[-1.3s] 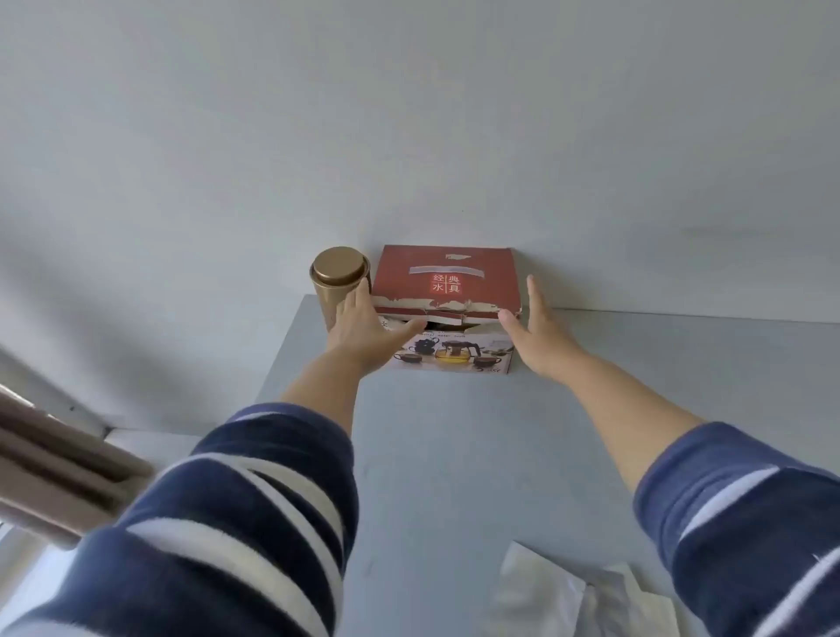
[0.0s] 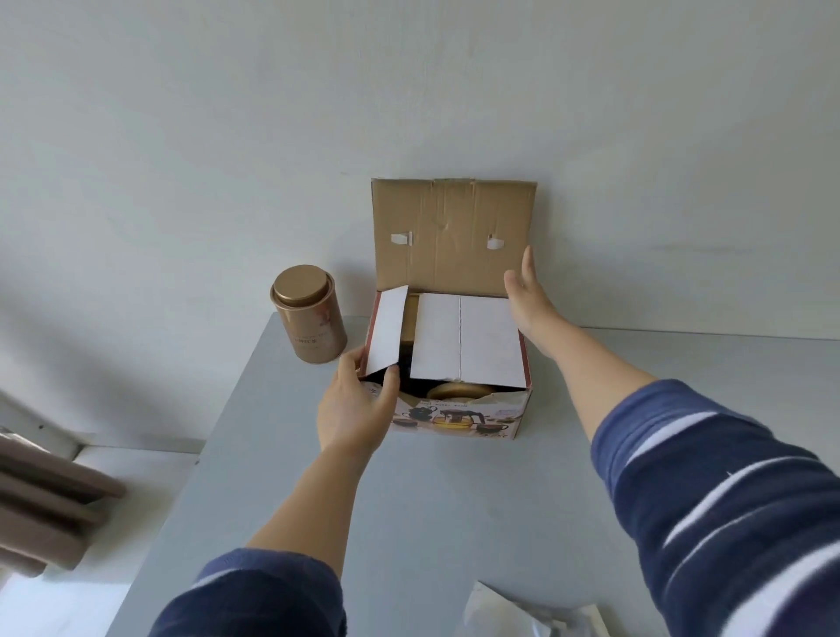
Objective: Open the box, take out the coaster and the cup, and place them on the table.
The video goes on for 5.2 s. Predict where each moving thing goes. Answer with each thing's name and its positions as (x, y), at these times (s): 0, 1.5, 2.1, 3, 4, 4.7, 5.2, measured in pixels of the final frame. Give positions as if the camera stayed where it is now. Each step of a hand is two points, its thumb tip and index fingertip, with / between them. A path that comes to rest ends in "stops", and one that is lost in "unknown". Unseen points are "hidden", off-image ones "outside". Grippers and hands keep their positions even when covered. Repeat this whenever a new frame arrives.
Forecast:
red cardboard tea set box: (450, 341) (441, 361) (446, 359) (447, 348) stops
round wooden coaster: hidden (407, 327) (407, 327) (415, 324) (408, 302) (662, 339) (661, 341)
round wooden coaster: hidden (407, 349) (407, 349) (416, 347) (409, 322) (662, 354) (658, 352)
round wooden coaster: hidden (450, 419) (447, 414) (497, 354) (556, 340) outside (810, 344)
round wooden coaster: hidden hidden hidden hidden (524, 339) (748, 365) (737, 358)
left hand: (392, 366)/(371, 347) (397, 385)/(360, 348) (396, 386)/(360, 350) (388, 340)/(383, 348) (394, 304)/(382, 320) (643, 345)/(641, 358) (644, 348)/(641, 359)
right hand: (508, 268)/(529, 246) (480, 386)/(459, 396) (471, 400)/(456, 394) (518, 349)/(525, 336) (559, 341)/(562, 331) (800, 369)/(792, 358) (786, 355)/(774, 359)

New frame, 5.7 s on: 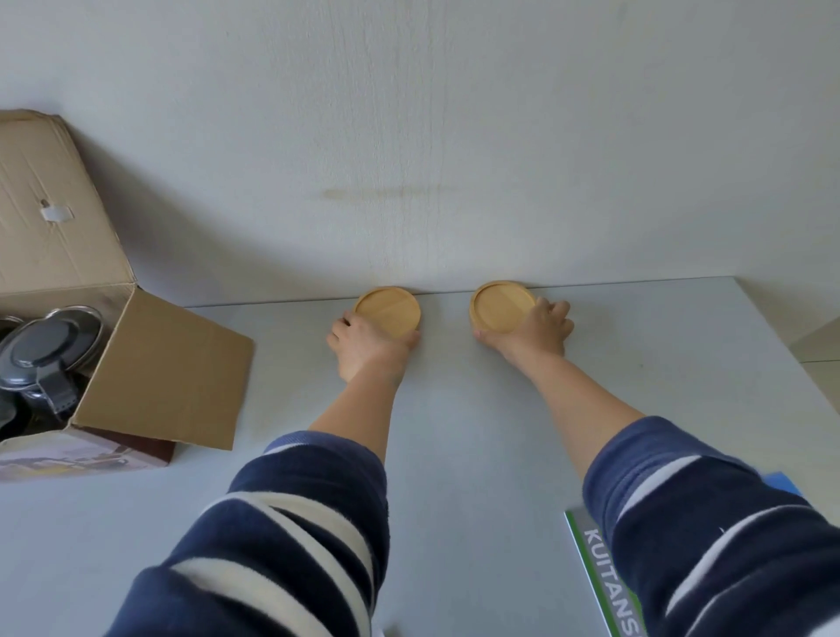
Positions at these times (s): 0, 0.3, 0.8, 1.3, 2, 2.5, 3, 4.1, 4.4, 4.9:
round wooden coaster: (388, 313) (394, 313) (399, 312) (402, 389) (394, 418) stops
round wooden coaster: (504, 306) (506, 313) (510, 318) (531, 374) (522, 392) (515, 407) stops
glass cup with black handle: outside outside outside outside outside outside outside (88, 276) (318, 296) (389, 309)
glass cup with black handle: outside outside outside outside outside outside outside (295, 250) (472, 288) (506, 296)
left hand: (417, 331)/(351, 317) (416, 336)/(351, 320) (430, 326)/(358, 308) (436, 407)/(354, 376) (335, 379)/(285, 355) outside (16, 423)/outside (113, 293)/(47, 257) (344, 308)/(292, 284) (411, 323)/(365, 297)
right hand: (473, 332)/(537, 310) (477, 334)/(541, 312) (480, 340)/(545, 313) (500, 394)/(570, 358) (448, 393)/(512, 331) (100, 359)/(145, 304) outside/(32, 354) (247, 254)/(332, 235) (438, 288)/(500, 277) (477, 298)/(529, 288)

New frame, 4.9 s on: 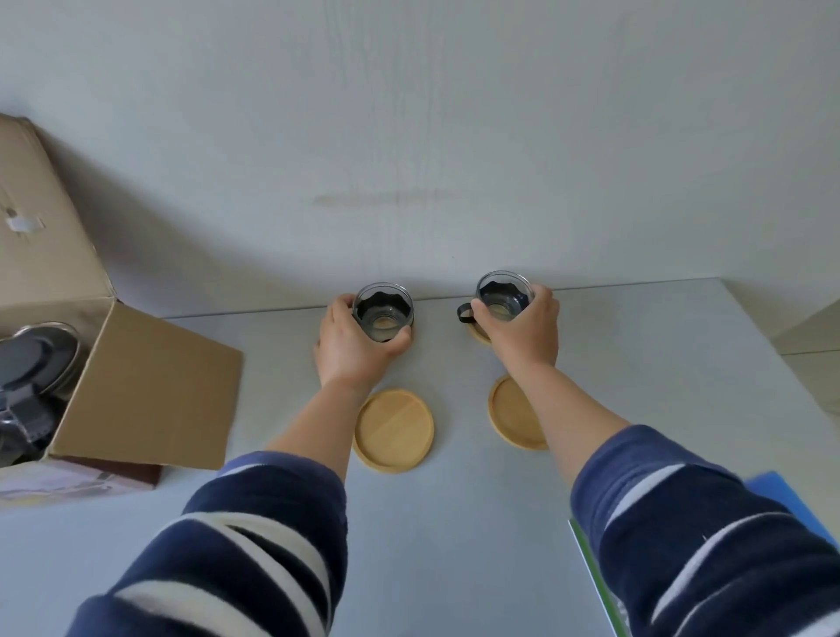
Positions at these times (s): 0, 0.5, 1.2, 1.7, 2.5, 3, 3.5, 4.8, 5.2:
glass cup with black handle: outside outside outside outside outside outside outside (399, 420) (393, 428)
glass cup with black handle: outside outside outside outside outside outside outside (538, 403) (524, 408)
left hand: (407, 327)/(358, 301) (407, 325)/(337, 288) outside outside outside outside outside (417, 446)/(389, 377) (347, 391)/(297, 334)
right hand: (474, 300)/(525, 290) (471, 306)/(549, 268) (98, 344)/(143, 299) outside/(20, 368) outside/(3, 243) outside/(55, 305) outside/(70, 292) (502, 402)/(561, 380) (467, 382)/(538, 343)

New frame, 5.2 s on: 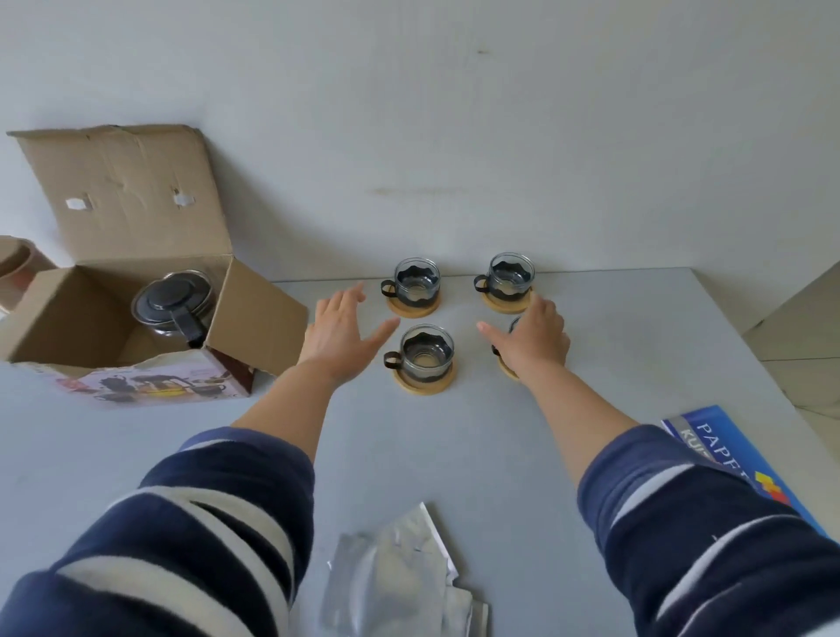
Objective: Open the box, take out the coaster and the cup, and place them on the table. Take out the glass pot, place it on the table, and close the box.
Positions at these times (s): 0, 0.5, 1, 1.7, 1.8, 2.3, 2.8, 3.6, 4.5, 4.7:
red cardboard tea set box: (147, 309) (147, 309) (160, 312) (155, 316) (148, 319) (142, 326) (141, 328) (102, 353) (154, 320) (155, 302)
glass teapot with black lid: (175, 307) (175, 307) (185, 309) (225, 248) (259, 258) (317, 298) (332, 293) stops
left hand: (397, 316)/(360, 281) (110, 309)/(68, 272) (103, 341)/(49, 296) (86, 355)/(53, 324) (77, 360)/(39, 326) (66, 368)/(22, 326) (65, 370)/(26, 330) (13, 364)/outside (68, 354)/(47, 314) (89, 330)/(46, 291)
right hand: (480, 322)/(533, 298) (236, 308)/(233, 329) (197, 322)/(224, 323) (223, 231)/(250, 251) (255, 246)/(285, 261) (313, 304)/(336, 306) (300, 334)/(335, 338) (103, 342)/(108, 304) (125, 194)/(200, 199) (137, 240)/(200, 198)

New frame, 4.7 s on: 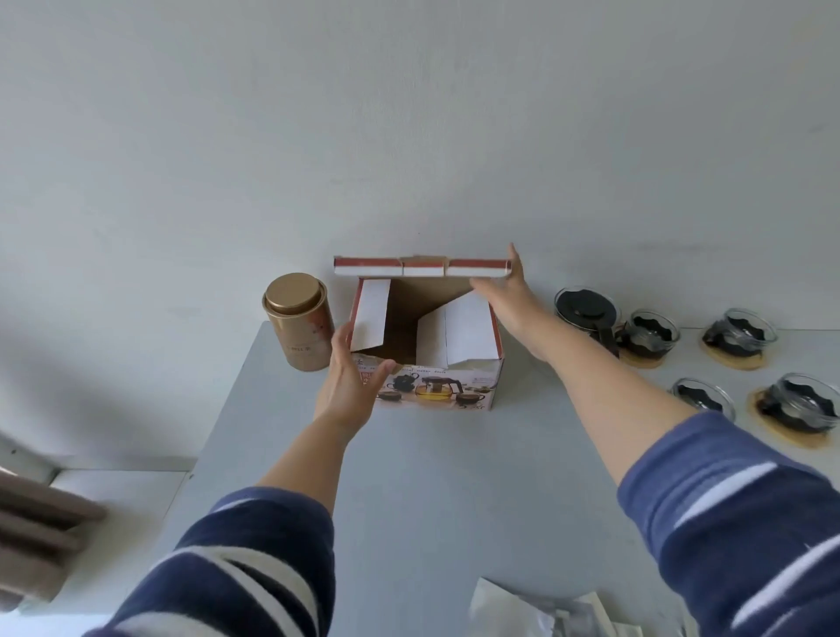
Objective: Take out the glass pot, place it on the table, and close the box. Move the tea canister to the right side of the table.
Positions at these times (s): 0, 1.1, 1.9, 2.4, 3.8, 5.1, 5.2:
gold tea canister: (299, 322) (299, 322) (301, 320) (270, 318) outside (838, 327) (838, 327)
left hand: (393, 358)/(351, 320) (357, 346)/(357, 333) (345, 497)/(280, 425) (348, 495)/(285, 424) (691, 465)/(638, 417) (693, 475)/(637, 422) (689, 495)/(634, 437)
right hand: (469, 279)/(507, 244) (494, 358)/(480, 329) (266, 339)/(332, 298) (235, 334)/(289, 288) outside outside outside

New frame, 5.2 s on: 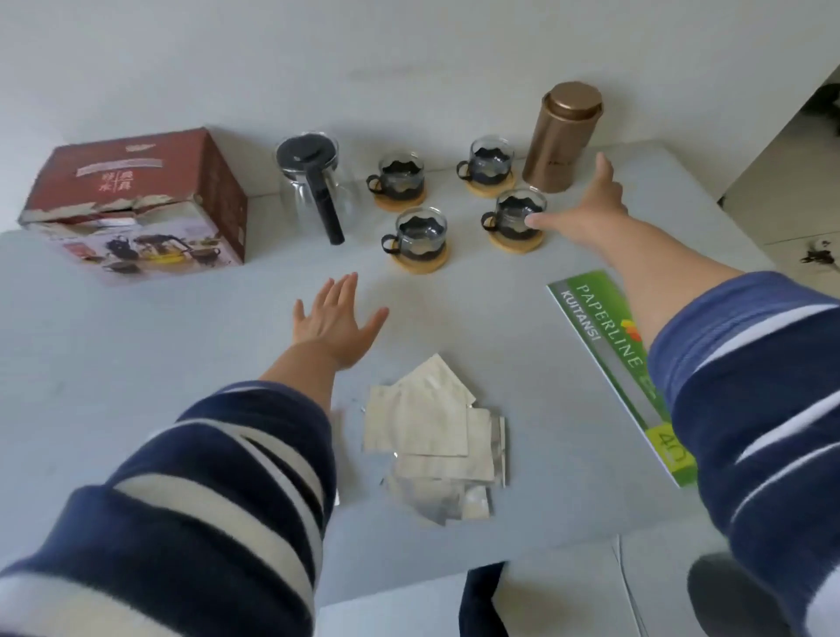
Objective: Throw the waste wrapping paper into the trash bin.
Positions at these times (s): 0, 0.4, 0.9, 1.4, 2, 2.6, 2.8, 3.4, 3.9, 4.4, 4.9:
bunch of silver foil wrappers: (249, 453) (249, 453) (272, 469) (274, 471) (270, 477) (239, 443) (329, 422) outside outside outside outside
bunch of silver foil wrappers: (433, 440) (433, 440) (420, 447) (414, 452) (415, 461) (437, 431) (507, 410) outside outside outside outside
left hand: (383, 305)/(352, 268) (302, 436)/(253, 379) (317, 474)/(276, 429) (291, 486)/(276, 427) (333, 482)/(280, 443) (227, 434)/(232, 424) (324, 409)/(323, 387) outside outside outside outside
right hand: (526, 219)/(604, 156) (415, 404)/(470, 337) (388, 466)/(455, 383) (397, 470)/(453, 412) (397, 473)/(445, 430) (428, 443)/(467, 413) (512, 431)/(537, 401) outside outside outside outside

